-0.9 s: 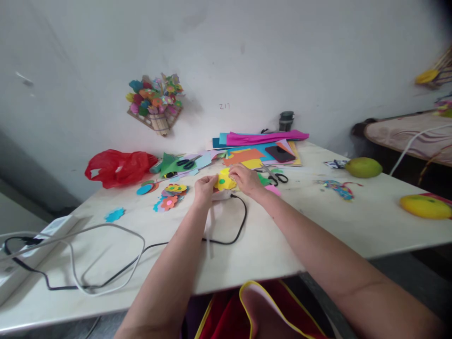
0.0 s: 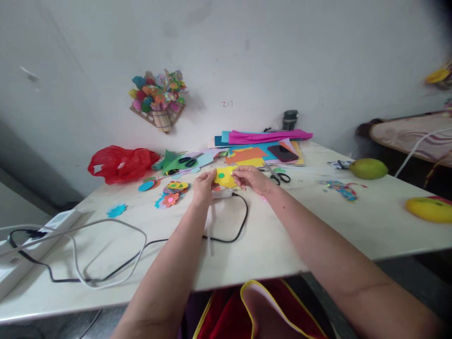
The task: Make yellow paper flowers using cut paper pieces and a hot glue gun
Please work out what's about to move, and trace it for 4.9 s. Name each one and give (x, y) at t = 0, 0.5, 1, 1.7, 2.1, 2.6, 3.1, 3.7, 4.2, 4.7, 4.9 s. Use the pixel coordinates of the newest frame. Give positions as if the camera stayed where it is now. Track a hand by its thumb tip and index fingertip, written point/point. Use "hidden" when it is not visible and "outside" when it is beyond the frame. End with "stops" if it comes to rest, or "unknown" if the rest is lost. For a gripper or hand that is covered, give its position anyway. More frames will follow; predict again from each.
yellow paper flower with green center: (222, 176) (225, 176) (228, 174) (224, 173) (228, 176) (226, 175) (228, 173) (227, 174) (176, 176) (174, 186) (180, 188)
left hand: (217, 170)/(216, 174) (219, 171)/(218, 174) (219, 172)/(218, 171) (222, 173)/(220, 176) (226, 177)/(224, 179) (222, 176)/(221, 177) (217, 177)/(218, 174) (221, 177)/(219, 178) (173, 179)/(171, 181) (168, 172)/(166, 174) (187, 159)/(186, 166)
right hand: (234, 173)/(235, 177) (224, 181)/(232, 185) (227, 178)/(233, 183) (231, 175)/(235, 179) (235, 170)/(234, 175) (247, 159)/(246, 166) (235, 171)/(236, 176) (234, 171)/(235, 176) (235, 171)/(236, 177) (231, 176)/(233, 179) (231, 176)/(233, 177)

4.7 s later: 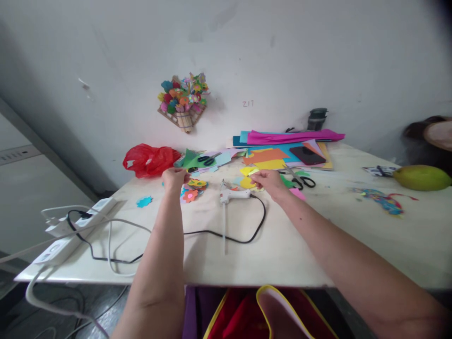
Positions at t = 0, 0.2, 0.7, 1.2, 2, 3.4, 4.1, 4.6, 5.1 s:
yellow paper flower with green center: (194, 183) (200, 185) (200, 185) (200, 185) (200, 185) (201, 188) (208, 170) (197, 170) (194, 182)
left hand: (189, 169)/(187, 170) (208, 157)/(207, 164) (193, 158)/(193, 166) (203, 155)/(203, 165) (174, 150)/(179, 156) (196, 191)/(194, 190) (202, 173)/(200, 176) (194, 173)/(190, 177) (186, 175)/(184, 177)
right hand: (250, 176)/(252, 179) (250, 176)/(252, 177) (251, 175)/(252, 178) (207, 191)/(204, 184) (203, 177)/(202, 179) (213, 165)/(213, 171) (205, 179)/(206, 178) (234, 162)/(232, 165) (240, 167)/(240, 169)

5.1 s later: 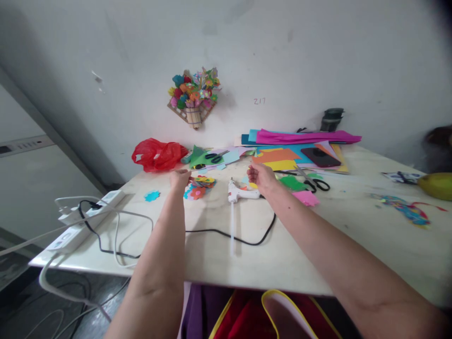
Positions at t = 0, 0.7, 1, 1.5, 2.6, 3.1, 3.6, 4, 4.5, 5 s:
left hand: (194, 171)/(192, 173) (249, 169)/(241, 173) (255, 171)/(254, 167) (252, 170)/(254, 165) (249, 165)/(248, 173) (257, 169)/(253, 174) (259, 169)/(258, 176) (264, 171)/(262, 176) stops
right hand: (251, 165)/(251, 167) (250, 169)/(255, 172) (260, 163)/(255, 168) (252, 168)/(247, 169) (266, 156)/(263, 168) (265, 165)/(260, 167) (263, 168)/(271, 172) (271, 172)/(273, 177) (275, 175)/(276, 186) (270, 171)/(273, 177)

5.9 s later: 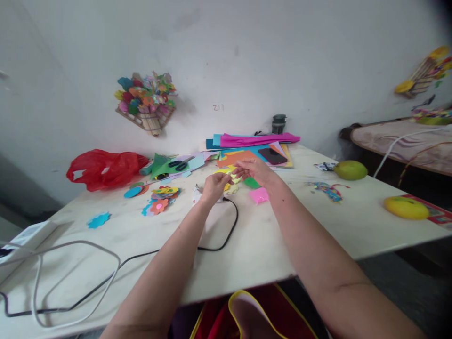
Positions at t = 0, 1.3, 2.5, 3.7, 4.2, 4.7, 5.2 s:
white hot glue gun: (198, 196) (198, 196) (198, 196) (203, 179) (205, 180) (200, 192) (201, 192)
left hand: (231, 175)/(233, 182) (225, 167)/(223, 174) (237, 184)/(233, 192) (206, 181)/(208, 178) (208, 183)/(209, 179) (205, 194)/(207, 190) (204, 194)/(207, 189)
right hand: (238, 162)/(235, 167) (242, 151)/(233, 162) (255, 192)/(249, 184) (223, 203)/(219, 187) (203, 221)/(202, 204) unknown

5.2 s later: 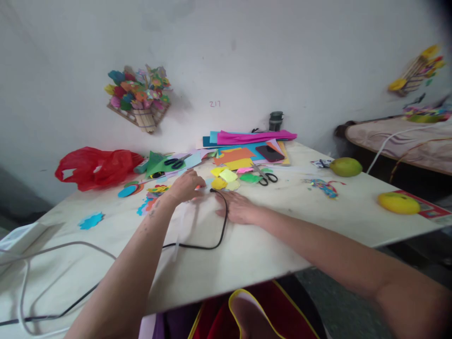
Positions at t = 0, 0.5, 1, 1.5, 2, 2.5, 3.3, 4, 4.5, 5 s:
white hot glue gun: (198, 191) (199, 195) (186, 192) stops
small green paper piece: (249, 178) (249, 178) (253, 173) (264, 171) (255, 174) stops
pale yellow paper square: (228, 175) (228, 175) (228, 175) (228, 175) (228, 175) (228, 175) (221, 172) (236, 159) (235, 165) (242, 165)
left hand: (202, 192)/(205, 188) (200, 197)/(204, 194) (210, 190)/(214, 185) (212, 190)/(213, 181) (215, 187)/(214, 176) (211, 185)/(216, 176) (207, 180)/(210, 177) (209, 179)/(211, 176) (210, 176)/(209, 180) (225, 188)/(226, 191)
right hand: (216, 212)/(213, 197) (256, 200)/(254, 189) (242, 180)/(245, 181) (243, 185)/(240, 180) (234, 182)/(230, 176) (237, 176)/(233, 174) (225, 177)/(226, 171) (236, 165)/(239, 155) (238, 161)/(242, 162) (234, 171)/(235, 173)

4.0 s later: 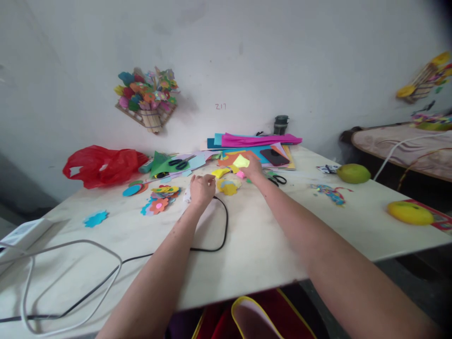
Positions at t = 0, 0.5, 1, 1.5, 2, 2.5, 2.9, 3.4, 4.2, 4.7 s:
left hand: (213, 180)/(215, 178) (214, 178)/(213, 182) (230, 191)/(229, 194) (233, 197)/(231, 199) (233, 198)/(229, 200) (232, 198)/(228, 202) stops
right hand: (240, 168)/(243, 157) (243, 164)/(246, 165) (238, 173)/(239, 176) (236, 180)/(235, 181) (234, 179)/(232, 177) (230, 179)/(230, 181) (230, 182)/(226, 181) stops

